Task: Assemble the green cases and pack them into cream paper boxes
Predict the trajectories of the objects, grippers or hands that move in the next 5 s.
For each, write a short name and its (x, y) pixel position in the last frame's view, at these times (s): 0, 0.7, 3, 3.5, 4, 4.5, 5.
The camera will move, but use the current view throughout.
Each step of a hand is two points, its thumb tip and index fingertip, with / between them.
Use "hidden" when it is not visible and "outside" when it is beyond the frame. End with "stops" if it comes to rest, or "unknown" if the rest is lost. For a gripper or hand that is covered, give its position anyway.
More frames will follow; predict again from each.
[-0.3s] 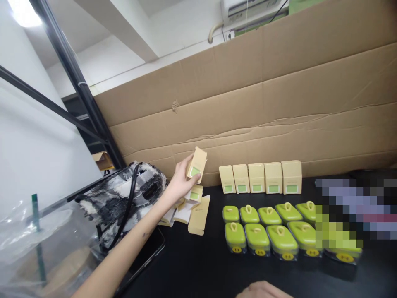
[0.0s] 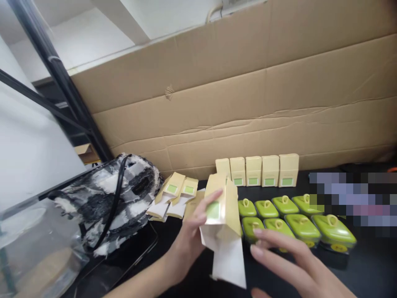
cream paper box: (222, 217) (229, 228) (210, 173) stops
cream paper box: (172, 188) (172, 188) (172, 188) (179, 185) (207, 211) (229, 247) (225, 243)
left hand: (207, 211)/(221, 192) (225, 262)/(223, 234) (198, 169)/(196, 164) (179, 185)/(172, 183) (201, 198)/(194, 173) outside/(227, 251) (221, 279)/(225, 242)
right hand: (267, 276)/(248, 250) (255, 285)/(239, 274) unknown

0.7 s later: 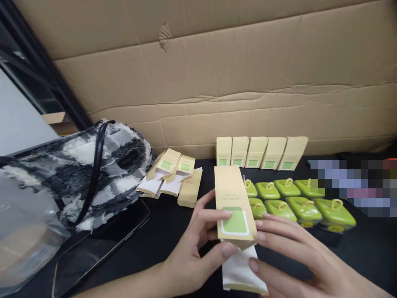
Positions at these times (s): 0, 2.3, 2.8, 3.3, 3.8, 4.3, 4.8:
cream paper box: (234, 211) (209, 152) stops
cream paper box: (166, 165) (166, 165) (174, 161) (229, 195) (244, 235) (234, 229) (235, 226)
left hand: (230, 247)/(231, 218) (196, 146)/(194, 141) (174, 162)/(166, 160) (210, 176)/(197, 147) outside/(240, 239) (227, 267)/(234, 227) (231, 292)/(236, 232)

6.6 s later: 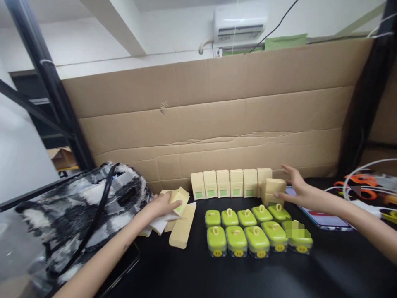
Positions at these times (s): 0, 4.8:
cream paper box: (179, 202) (260, 192)
cream paper box: (182, 225) (185, 198)
left hand: (180, 199)/(178, 194) (184, 209)/(182, 188)

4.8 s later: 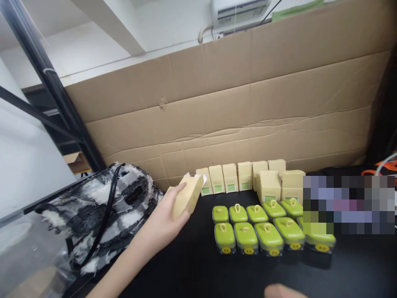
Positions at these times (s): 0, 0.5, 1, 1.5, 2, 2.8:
cream paper box: (188, 195) (243, 233) (237, 228) (230, 227) (234, 230) (240, 233)
left hand: (188, 207)/(186, 185) (226, 254)/(236, 225) (244, 294)/(229, 235) (234, 263)/(225, 235) (243, 296)/(232, 244) outside/(237, 252)

